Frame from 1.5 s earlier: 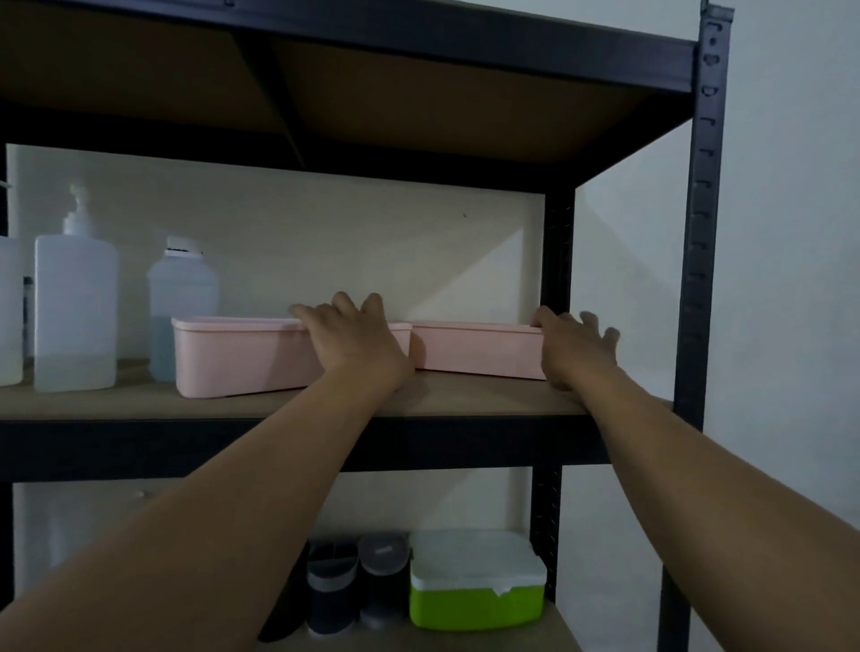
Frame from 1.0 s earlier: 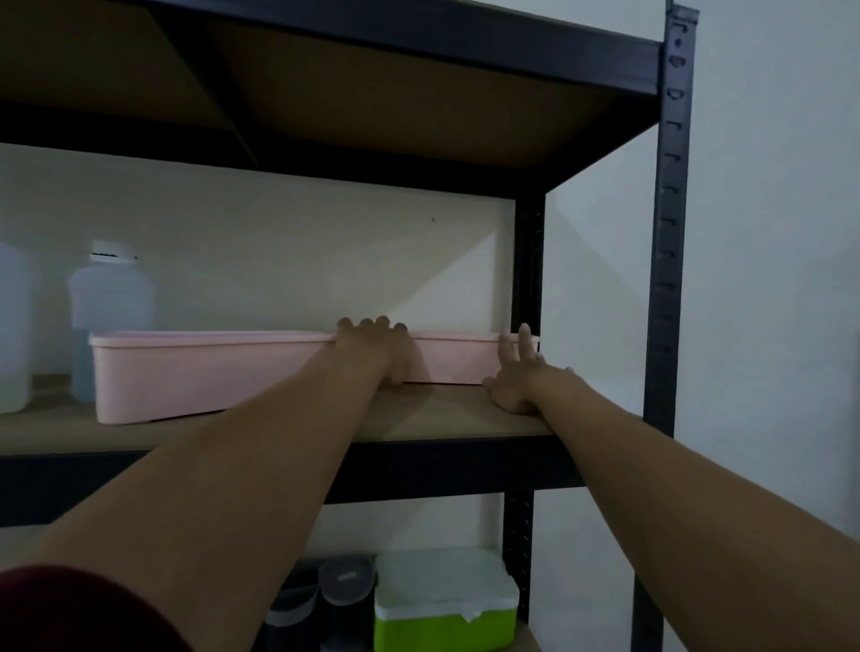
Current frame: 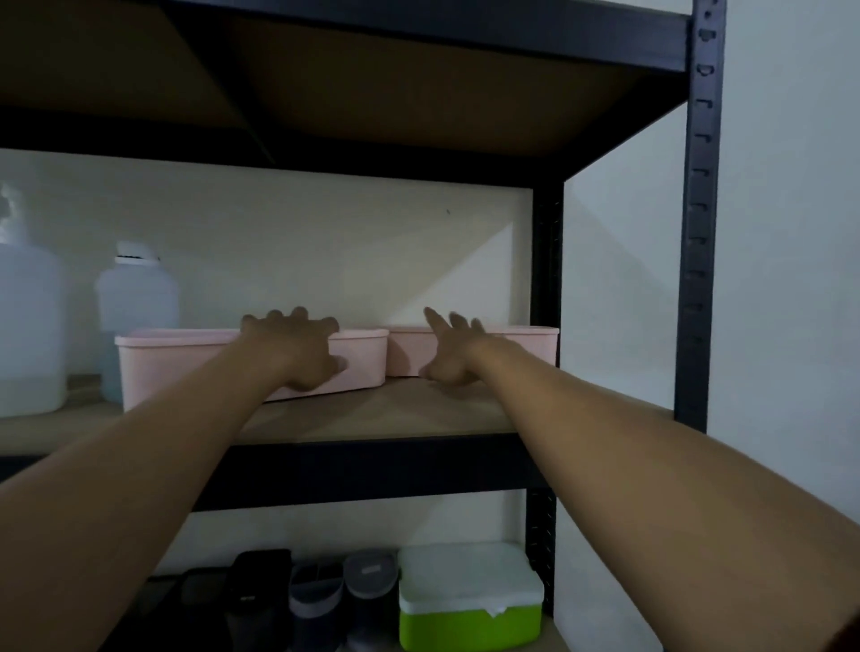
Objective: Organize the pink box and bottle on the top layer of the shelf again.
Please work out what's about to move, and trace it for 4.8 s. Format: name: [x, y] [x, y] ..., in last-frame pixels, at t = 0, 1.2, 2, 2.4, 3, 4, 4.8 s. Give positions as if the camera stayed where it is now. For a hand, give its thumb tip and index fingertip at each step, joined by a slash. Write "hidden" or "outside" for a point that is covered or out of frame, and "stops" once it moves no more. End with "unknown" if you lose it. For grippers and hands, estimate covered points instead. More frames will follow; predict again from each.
long pink lidded box: [255, 366] [240, 368] [253, 373] [265, 370] [280, 365] [267, 362] [279, 355]
capped bottle of blue liquid: [138, 323] [138, 323] [138, 323] [138, 323] [88, 325] [81, 321] [81, 321]
left hand: [351, 357]/[337, 323] [333, 339]/[332, 323] [176, 293]/[206, 297] [189, 315]/[178, 246] [113, 320]/[120, 262] [268, 367]/[269, 331] [280, 359]/[276, 329]
right hand: [432, 374]/[433, 308] [469, 367]/[457, 324] [294, 393]/[318, 333] [279, 400]/[331, 336] [301, 395]/[347, 335] [385, 389]/[428, 333] [403, 382]/[429, 317]

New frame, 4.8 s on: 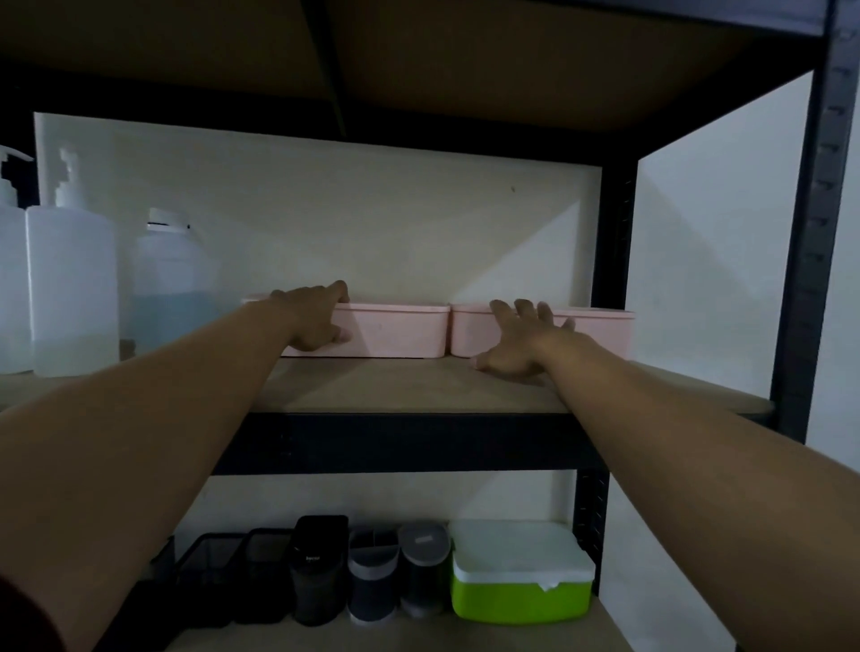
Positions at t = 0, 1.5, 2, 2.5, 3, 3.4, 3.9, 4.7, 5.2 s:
capped bottle of blue liquid: [171, 286] [171, 286] [171, 286] [164, 293] [192, 292] [186, 291] [177, 290] stops
pump bottle with yellowish liquid: [74, 280] [74, 280] [74, 280] [74, 280] [74, 280] [74, 280] [90, 280] [134, 281] [120, 281]
left hand: [348, 333]/[343, 303] [150, 363]/[144, 337] [99, 325]/[31, 247] [91, 325]/[30, 240] [93, 326]/[30, 239] [92, 326]/[32, 239] [95, 325]/[46, 239] [156, 324]/[99, 260] [115, 268]/[82, 238]
right hand: [472, 361]/[496, 296] [335, 376]/[328, 370] [159, 309]/[166, 213] [109, 288]/[146, 206] [149, 288]/[186, 213] [145, 293]/[182, 215] [179, 358]/[198, 302] [181, 360]/[188, 332] [166, 344]/[186, 301]

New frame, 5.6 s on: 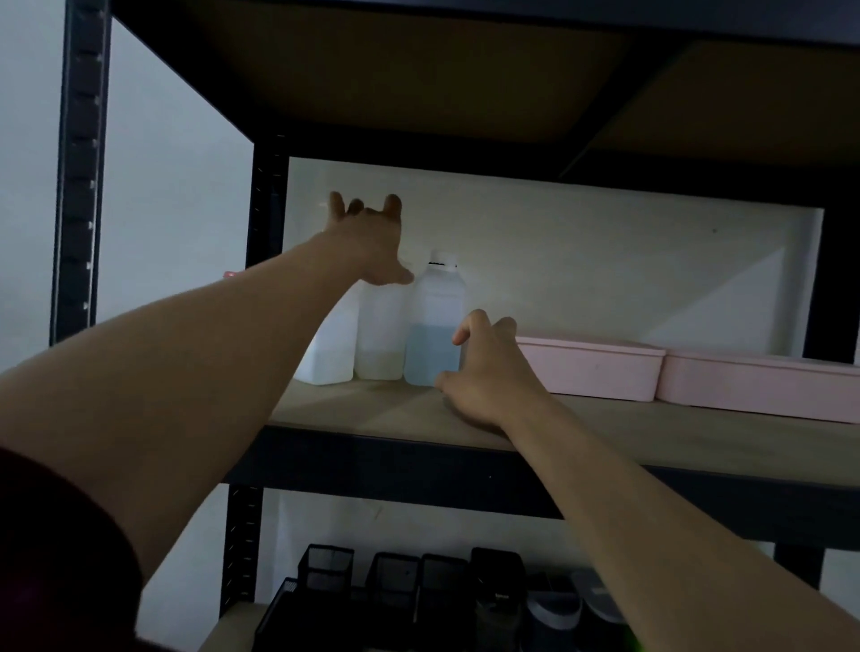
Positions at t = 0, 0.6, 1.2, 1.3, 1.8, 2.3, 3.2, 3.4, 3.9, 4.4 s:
white translucent pump bottle: [328, 305] [328, 305] [328, 305] [328, 305] [328, 305] [332, 304] [338, 304] [337, 304] [349, 304] [349, 304]
left hand: [411, 275]/[384, 198] [396, 298]/[406, 255] [392, 288]/[405, 252] [398, 287]/[406, 250] [404, 284]/[399, 248] [353, 305]/[311, 243] [357, 308]/[323, 256] [355, 303]/[323, 256] [355, 314]/[331, 252] [347, 318]/[333, 248]
right hand: [440, 375]/[457, 338] [433, 377]/[444, 346] [433, 378]/[446, 352] [434, 379]/[447, 352] [439, 380]/[452, 356] [438, 378]/[447, 355] [436, 378]/[446, 355] [438, 379]/[445, 356] stops

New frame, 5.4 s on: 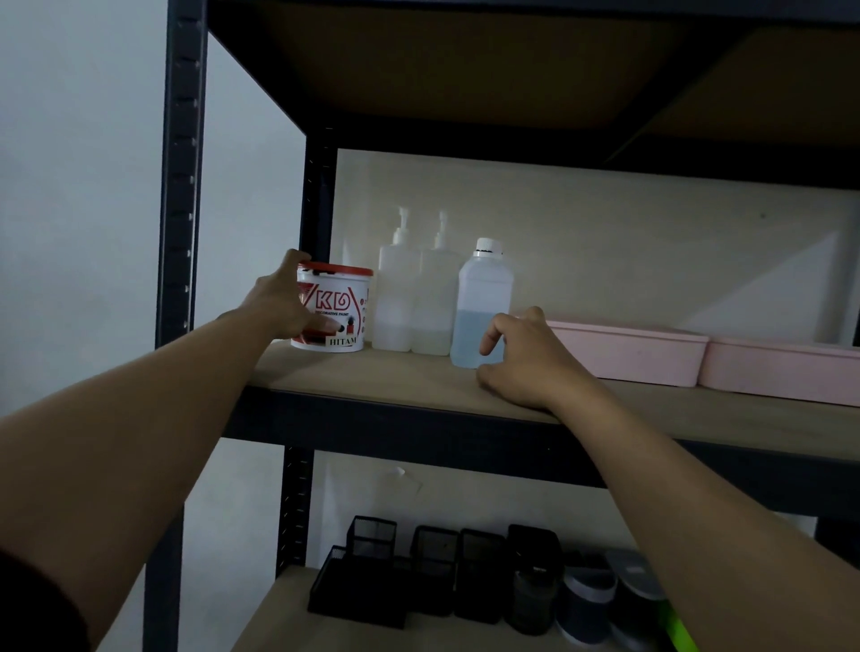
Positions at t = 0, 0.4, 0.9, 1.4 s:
left hand: [339, 327]/[308, 266] [336, 329]/[302, 247] [336, 330]/[319, 260] [333, 336]/[313, 244]
right hand: [479, 370]/[484, 349] [479, 372]/[482, 350] [478, 374]/[483, 353] [472, 372]/[493, 423]

